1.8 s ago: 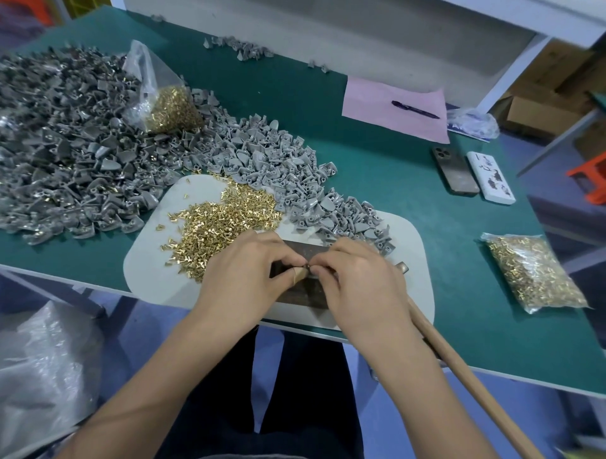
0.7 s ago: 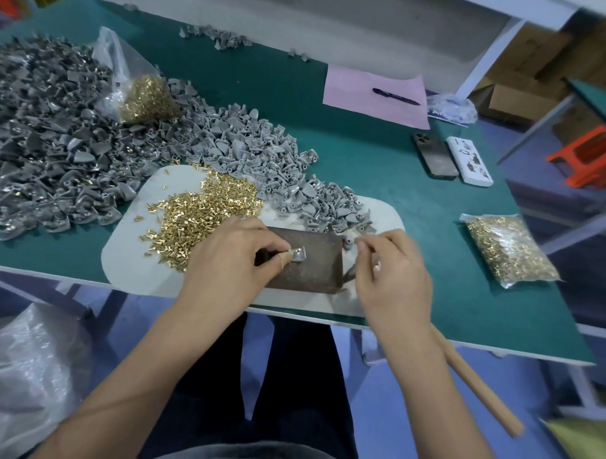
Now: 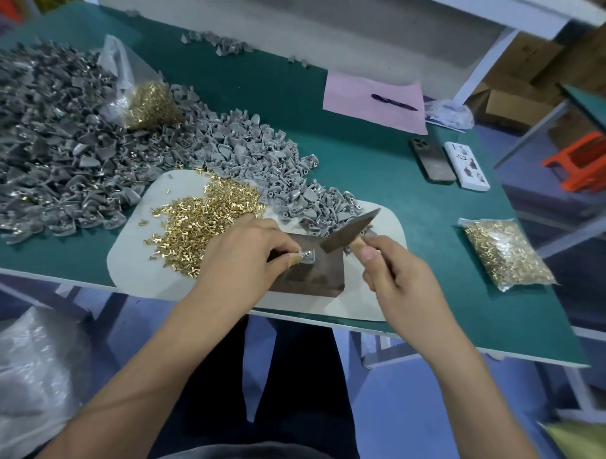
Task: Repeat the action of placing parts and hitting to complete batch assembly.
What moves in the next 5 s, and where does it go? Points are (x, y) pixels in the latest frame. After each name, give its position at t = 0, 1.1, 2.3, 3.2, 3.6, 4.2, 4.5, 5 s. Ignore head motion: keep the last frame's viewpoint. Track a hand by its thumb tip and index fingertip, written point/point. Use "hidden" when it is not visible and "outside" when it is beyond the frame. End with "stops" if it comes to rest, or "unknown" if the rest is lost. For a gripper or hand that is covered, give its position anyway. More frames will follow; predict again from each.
hammer with wooden handle: (402, 298) (399, 292) (433, 333) stops
small grey plastic part: (307, 256) (307, 257) (273, 252) (103, 234) (103, 221) hidden hidden hidden
left hand: (303, 252)/(299, 247) (303, 254)/(299, 248) (266, 253)/(268, 248) (94, 235)/(93, 236) (93, 233)/(89, 229) (249, 216)/(253, 214) (280, 207)/(282, 198) (287, 212)/(286, 205)
right hand: (366, 247)/(353, 254) (363, 240)/(354, 230) (282, 249)/(281, 241) (135, 213)/(134, 206) (131, 212)/(140, 215) (306, 203)/(295, 195) (330, 218)/(325, 213) (330, 225)/(326, 222)

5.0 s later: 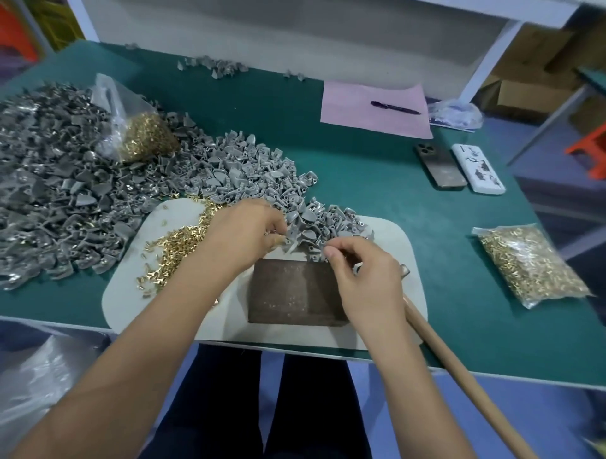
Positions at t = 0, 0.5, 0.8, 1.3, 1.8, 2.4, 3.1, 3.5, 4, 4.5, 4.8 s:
hammer with wooden handle: (453, 364) (453, 364) (453, 364) (453, 364) (453, 364) (461, 373) (423, 337) (414, 355) (411, 360) (465, 374) (447, 365)
small grey plastic part: (286, 240) (302, 286) (301, 284) (298, 284) (299, 284) (307, 287) (307, 286) (305, 286) (303, 289) (307, 287) (305, 283)
left hand: (285, 235)/(283, 228) (296, 285)/(293, 280) (296, 288)/(294, 282) (292, 286)/(295, 279) (299, 287)/(294, 280) (300, 283)/(295, 284) (303, 285)/(297, 279) (302, 283)/(296, 278) (303, 283)/(299, 274) (303, 282)/(298, 275) (298, 283)/(296, 276)
right hand: (328, 249)/(325, 246) (312, 276)/(310, 276) (305, 281)/(304, 280) (303, 276)/(300, 283) (306, 278)/(300, 277) (398, 302)/(406, 293) (363, 273)/(356, 249) (345, 280)/(337, 260) (347, 284)/(339, 263) (405, 305)/(400, 281) (336, 285)/(333, 271)

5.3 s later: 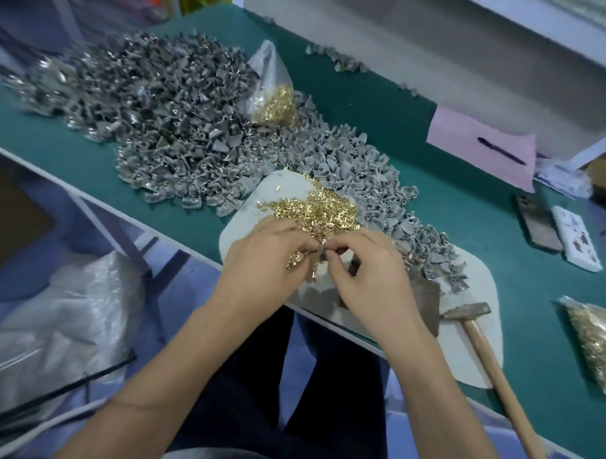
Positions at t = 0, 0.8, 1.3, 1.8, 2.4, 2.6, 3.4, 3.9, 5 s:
hammer with wooden handle: (499, 383) (499, 383) (499, 383) (499, 383) (499, 383) (499, 383) (499, 383) (499, 383) (533, 433)
small grey plastic part: (321, 252) (229, 216) hidden hidden hidden hidden hidden hidden hidden
small grey plastic part: hidden hidden hidden hidden (400, 240) (409, 282) (393, 286) (391, 286) (411, 294)
left hand: (314, 254)/(318, 251) (225, 215)/(216, 214) (270, 212)/(269, 209) (380, 232)/(378, 224) (401, 237)/(392, 233) (411, 284)/(403, 274) (395, 287)/(393, 279) (392, 286)/(392, 280) (408, 287)/(402, 282)
right hand: (331, 255)/(327, 249) (259, 201)/(259, 211) (300, 196)/(302, 201) (459, 257)/(457, 251) (438, 255)/(441, 256) (427, 277)/(428, 277) (401, 284)/(397, 287) (395, 282)/(392, 286) (469, 334)/(478, 332)

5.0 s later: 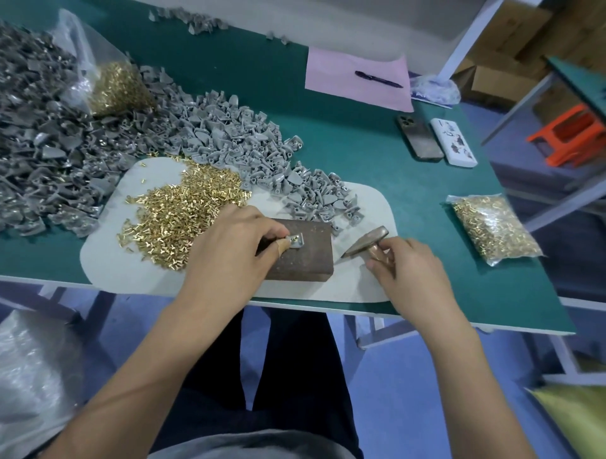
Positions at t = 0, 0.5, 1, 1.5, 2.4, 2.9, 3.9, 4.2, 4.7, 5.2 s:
hammer with wooden handle: (431, 320) (406, 288) (397, 295) (391, 291) (426, 311) stops
small grey plastic part: (295, 241) (295, 242) (291, 243) (295, 242) (296, 242) (209, 238) (65, 239) (73, 239) (77, 239) (81, 240)
left hand: (290, 236)/(285, 233) (292, 236)/(287, 231) (293, 240)/(289, 230) (292, 241)/(289, 231) (288, 238)/(286, 236) (201, 240)/(205, 237) (63, 250)/(62, 252) (74, 253)/(72, 252) (123, 239)/(127, 240) (289, 222)/(288, 226)
right hand: (369, 258)/(379, 252) (342, 229)/(338, 229) (330, 228)/(329, 236) (333, 222)/(330, 229) (373, 261)/(374, 236) (219, 236)/(214, 233) (113, 218)/(124, 227) (84, 224)/(97, 223) (159, 214)/(156, 211) (335, 215)/(331, 200)

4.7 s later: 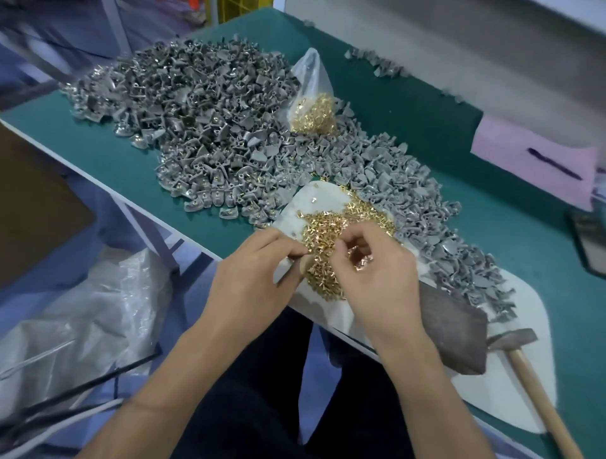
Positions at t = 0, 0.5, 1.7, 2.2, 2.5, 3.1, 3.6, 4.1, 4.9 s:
small grey plastic part: hidden hidden (466, 321) (440, 319) (437, 317) (437, 316) (437, 316) (437, 315) (447, 322)
left hand: (304, 257)/(304, 258) (459, 303)/(454, 305) (465, 316)/(460, 310) (433, 319)/(433, 314) (433, 316)/(431, 311) (438, 317)/(438, 312) (435, 315)/(435, 310) (435, 316)/(433, 309) (439, 318)/(437, 315)
right hand: (338, 245)/(339, 243) (506, 313)/(517, 300) (484, 329)/(488, 321) (453, 324)/(451, 322) (448, 318)/(446, 314) (443, 314)/(439, 314) (445, 314)/(439, 313) (443, 313)/(435, 310) (506, 325)/(505, 329)

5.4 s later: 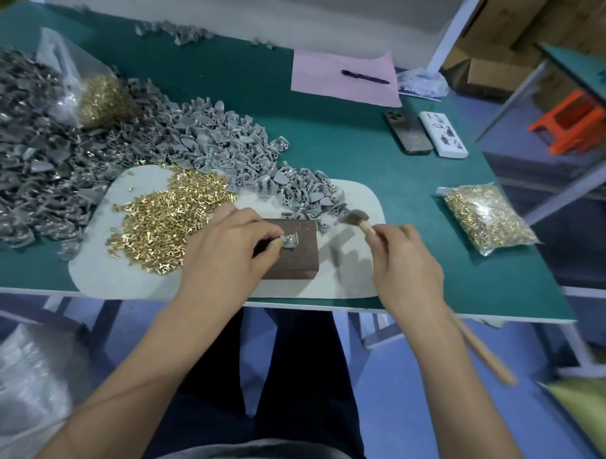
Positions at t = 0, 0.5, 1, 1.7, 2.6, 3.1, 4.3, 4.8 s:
hammer with wooden handle: (428, 295) (400, 276) (389, 281) (390, 296) (309, 263) stops
small grey plastic part: (290, 241) (290, 241) (289, 241) (287, 243) (242, 230) (84, 253) hidden hidden
left hand: (279, 241)/(278, 238) (285, 240)/(282, 235) (284, 240)/(282, 232) (284, 242)/(280, 235) (233, 242)/(234, 233) (82, 269)/(77, 265) (113, 237)/(110, 233) (270, 199)/(270, 196)
right hand: (372, 233)/(370, 237) (341, 216)/(336, 207) (335, 219)/(334, 203) (326, 232)/(322, 220) (256, 230)/(253, 226) (112, 224)/(110, 225) (144, 215)/(146, 219) (327, 207)/(318, 200)

